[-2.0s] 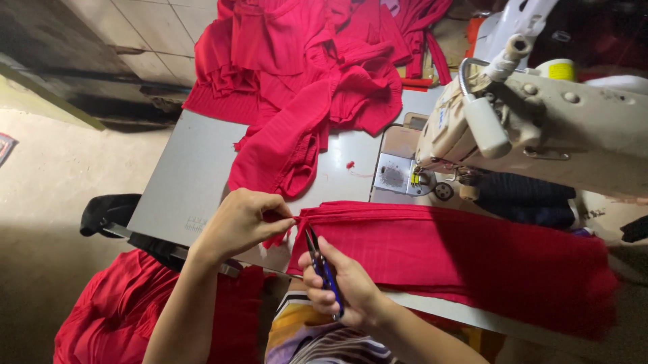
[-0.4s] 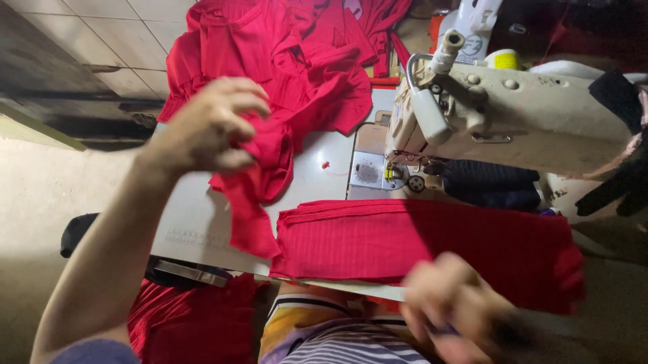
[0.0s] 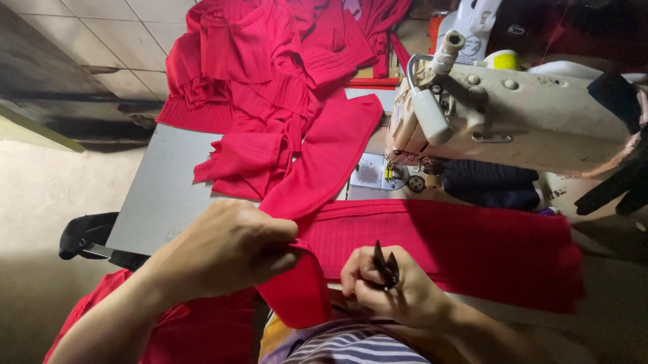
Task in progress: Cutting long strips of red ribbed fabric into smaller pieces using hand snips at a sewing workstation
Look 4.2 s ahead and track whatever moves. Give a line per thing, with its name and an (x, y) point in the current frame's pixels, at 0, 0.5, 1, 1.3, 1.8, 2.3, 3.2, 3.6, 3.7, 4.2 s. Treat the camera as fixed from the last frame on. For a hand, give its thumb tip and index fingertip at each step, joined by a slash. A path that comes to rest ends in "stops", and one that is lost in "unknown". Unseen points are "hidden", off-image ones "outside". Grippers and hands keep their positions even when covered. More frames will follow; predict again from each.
blue-handled thread snips: (385, 269) (451, 263) (504, 312) (614, 245) (456, 250) (296, 255) (412, 257) (548, 254) (586, 265) (579, 244)
red ribbed fabric strip: (296, 283) (311, 255) (278, 323) (417, 251) (407, 238) (404, 262) (404, 262) (404, 262) (404, 262) hidden
red ribbed fabric strip: (329, 152) (329, 152) (329, 152) (329, 152) (290, 175) (267, 174) (310, 254) (318, 208) (313, 225) (407, 239)
red ribbed fabric strip: hidden hidden hidden hidden hidden hidden hidden (244, 144) (244, 144) (252, 160)
left hand: (295, 258)/(269, 253) (217, 257)/(176, 256) (110, 323)/(104, 316) (260, 238)/(267, 229) (258, 213)/(265, 207) (252, 220)/(250, 220) (284, 266)/(285, 249) (140, 161)/(149, 151) (102, 185)/(104, 188) (254, 227)/(245, 226)
right hand: (346, 282)/(377, 283) (414, 268)/(444, 269) (482, 338)/(481, 329) (566, 252)/(572, 235) (543, 236)/(529, 233) (291, 225)/(272, 246) (366, 252)/(374, 239) (510, 226)/(518, 228) (537, 250)/(531, 259) (556, 239)/(570, 228)

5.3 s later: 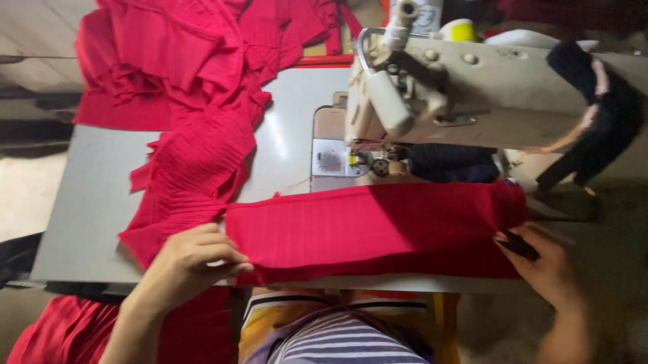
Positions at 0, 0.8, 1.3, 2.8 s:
blue-handled thread snips: (520, 245) (246, 266) (256, 260) (518, 237)
red ribbed fabric strip: (375, 231) (361, 242) (361, 242) hidden
red ribbed fabric strip: (197, 172) (178, 161) (159, 168) (382, 234)
left hand: (254, 274)/(245, 269) (193, 228)/(190, 229) (199, 245)/(195, 241) (212, 233)/(213, 218)
right hand: (496, 247)/(497, 238) (237, 236)/(215, 260) (252, 224)/(224, 256) (505, 213)/(499, 209)

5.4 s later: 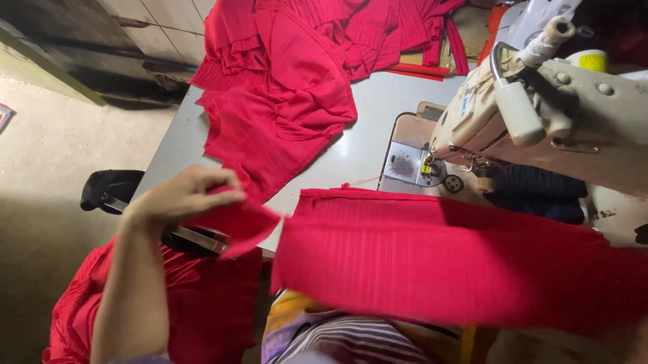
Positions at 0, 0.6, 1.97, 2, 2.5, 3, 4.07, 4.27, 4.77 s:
blue-handled thread snips: hidden (342, 255) hidden hidden hidden (314, 248) hidden hidden hidden
red ribbed fabric strip: (446, 271) (449, 244) hidden hidden hidden hidden hidden hidden hidden
red ribbed fabric strip: (273, 152) (279, 135) (467, 246) (457, 248) (448, 234) (458, 236) (458, 236) hidden hidden
red ribbed fabric strip: hidden hidden (273, 120) (272, 121) (269, 119) (267, 123) (470, 286) (463, 249) (449, 243)
left hand: (243, 200)/(236, 207) (288, 193)/(284, 195) (277, 203)/(267, 209) (280, 196)/(273, 201) (287, 192)/(287, 192) (282, 207)/(278, 211) (264, 212)/(267, 213) (264, 191)/(269, 182) (289, 205)/(287, 198)
right hand: (646, 259)/(626, 256) (348, 223)/(323, 244) unknown

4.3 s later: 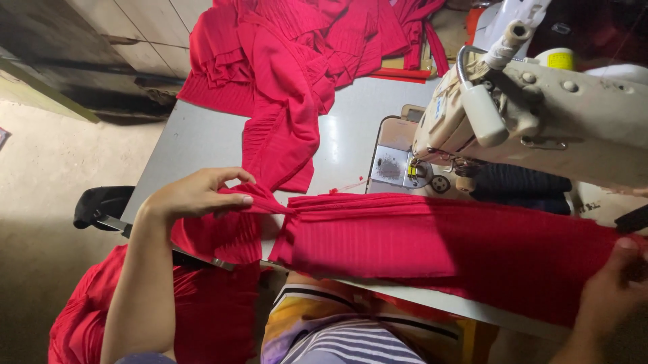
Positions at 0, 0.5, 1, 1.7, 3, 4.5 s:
blue-handled thread snips: hidden hidden (317, 260) (303, 248) hidden hidden
red ribbed fabric strip: (451, 248) (434, 243) (434, 243) (434, 243) hidden hidden
red ribbed fabric strip: (223, 233) (228, 238) (234, 236) (244, 237) (447, 250) (411, 215)
red ribbed fabric strip: hidden hidden hidden hidden (180, 170) (431, 260)
red ribbed fabric strip: hidden hidden hidden hidden (194, 74) (199, 138)
left hand: (251, 200)/(257, 191) (277, 212)/(275, 205) (277, 201)/(275, 199) (278, 204)/(271, 205) (273, 223)/(273, 220) (217, 254)/(230, 249)
right hand: (619, 245)/(638, 257) (545, 285)/(515, 253) (315, 232)/(291, 250) (301, 215)/(280, 234) (614, 233)/(624, 234) (615, 351)/(627, 337)

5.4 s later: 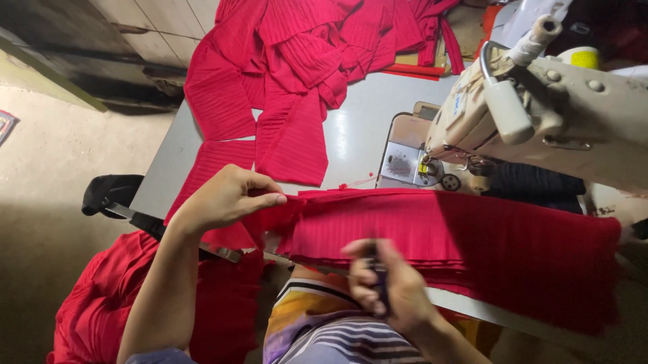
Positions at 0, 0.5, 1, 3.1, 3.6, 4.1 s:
blue-handled thread snips: (379, 275) (321, 245) hidden hidden hidden (498, 315)
red ribbed fabric strip: (213, 177) (203, 177) (416, 275) (455, 242) hidden hidden
red ribbed fabric strip: (218, 91) (218, 91) (218, 91) (418, 305) (455, 245) (436, 246)
left hand: (283, 201)/(287, 200) (280, 213)/(281, 215) (267, 262)/(253, 260) (170, 280)/(159, 280) (265, 212)/(270, 212) (251, 210)/(257, 211)
right hand: (393, 240)/(354, 252) (317, 212)/(302, 235) (600, 279)/(614, 278) unknown

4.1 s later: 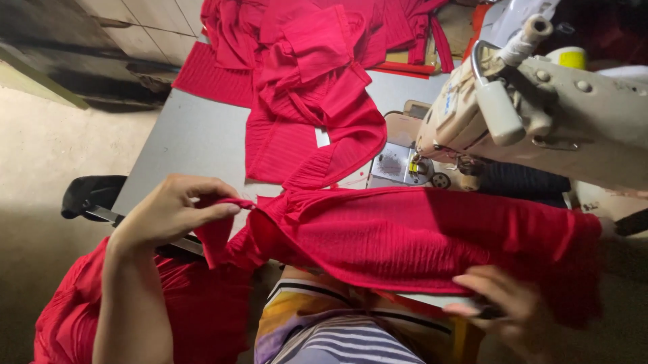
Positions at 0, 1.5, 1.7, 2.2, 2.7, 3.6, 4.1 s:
blue-handled thread snips: (486, 308) (310, 262) (304, 242) (575, 283) (542, 279) (461, 267) (452, 221)
red ribbed fabric strip: (425, 243) (431, 229) (431, 229) (431, 229) hidden hidden hidden
red ribbed fabric strip: (339, 157) (324, 155) (314, 156) (415, 264) (455, 242) (421, 231) (424, 234)
red ribbed fabric strip: hidden hidden hidden (326, 154) (265, 151) stops
left hand: (237, 210)/(243, 210) (269, 201)/(262, 204) (266, 213)/(262, 212) (265, 289)/(258, 276) (258, 202)/(253, 209) (304, 238)/(298, 232) (253, 206)/(253, 192)
right hand: (460, 306)/(464, 280) (308, 225)/(285, 250) (301, 204)/(284, 229) (601, 257)/(637, 250) (629, 232)/(644, 238) (453, 265)/(443, 248) (436, 226)/(451, 201)

